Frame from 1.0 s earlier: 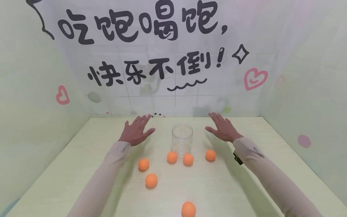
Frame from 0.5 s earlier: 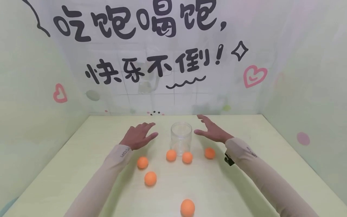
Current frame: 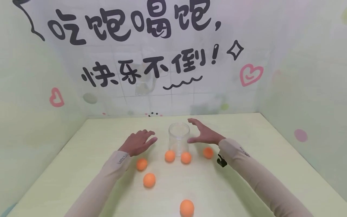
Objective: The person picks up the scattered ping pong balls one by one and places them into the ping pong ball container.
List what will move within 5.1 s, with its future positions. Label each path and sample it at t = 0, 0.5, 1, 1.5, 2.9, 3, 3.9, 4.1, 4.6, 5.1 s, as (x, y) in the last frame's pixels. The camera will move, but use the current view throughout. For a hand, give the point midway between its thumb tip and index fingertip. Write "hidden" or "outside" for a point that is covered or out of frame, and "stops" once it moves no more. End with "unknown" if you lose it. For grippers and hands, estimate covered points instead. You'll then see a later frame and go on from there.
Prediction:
orange ping pong ball: (142, 164) (142, 164) (142, 164) (142, 164) (142, 164) (142, 164) (149, 148) (152, 142) (161, 127) (174, 117)
left hand: (150, 136) (148, 141) (147, 150) (148, 158) (139, 166) (139, 166) (148, 151) (150, 144) (160, 128) (172, 118)
right hand: (183, 130) (178, 131) (177, 131) (177, 133) (176, 136) stops

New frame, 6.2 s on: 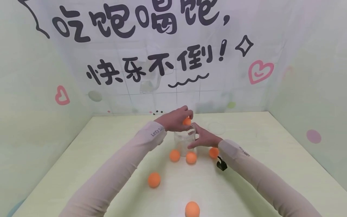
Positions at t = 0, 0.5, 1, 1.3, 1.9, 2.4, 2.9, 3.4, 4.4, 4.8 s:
orange ping pong ball: (187, 122) (187, 127) (186, 128) (188, 144) stops
left hand: (185, 124) (186, 129) (184, 130) (183, 130) (184, 130) (180, 128) (174, 128) (168, 130) (162, 168) (158, 181)

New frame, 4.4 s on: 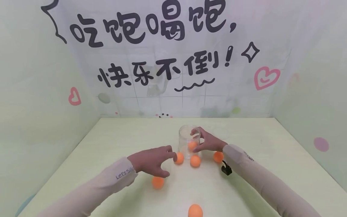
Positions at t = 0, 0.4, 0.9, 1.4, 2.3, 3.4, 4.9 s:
orange ping pong ball: (158, 182) (158, 182) (158, 182) (158, 183) (158, 184) (161, 183) (170, 151)
left hand: (167, 168) (163, 181) (160, 183) (158, 185) (156, 185) (159, 185) (168, 153)

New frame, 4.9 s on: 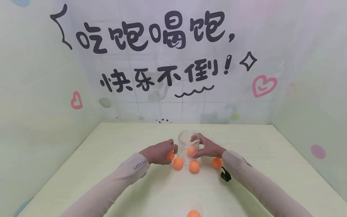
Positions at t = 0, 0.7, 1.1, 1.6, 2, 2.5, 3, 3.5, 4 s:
orange ping pong ball: (170, 156) (171, 153) (171, 149) (174, 138) (181, 132) (189, 133) (190, 136) (192, 138) (187, 156)
left hand: (167, 157) (169, 154) (169, 150) (171, 139) (179, 133) (186, 134) (188, 138) stops

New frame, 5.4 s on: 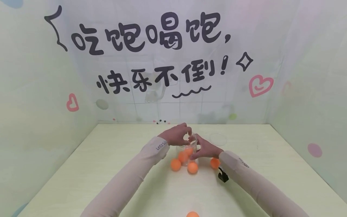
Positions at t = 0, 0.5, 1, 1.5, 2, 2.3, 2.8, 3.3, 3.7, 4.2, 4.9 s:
left hand: (185, 141) (184, 141) (184, 137) (179, 135) (178, 139) (180, 143) (184, 156) (189, 178) (186, 182) (178, 170) (171, 166)

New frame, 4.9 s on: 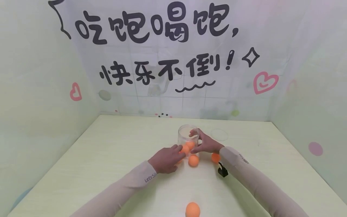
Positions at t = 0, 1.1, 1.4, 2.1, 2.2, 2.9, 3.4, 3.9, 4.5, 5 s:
orange ping pong ball: (178, 160) (178, 160) (178, 157) (185, 163) (187, 165) (188, 150) (191, 138) (191, 126) (191, 128) (191, 130)
left hand: (174, 161) (174, 159) (173, 157) (181, 166) (184, 167) (186, 152) (189, 141) (191, 129) (190, 131) (189, 133)

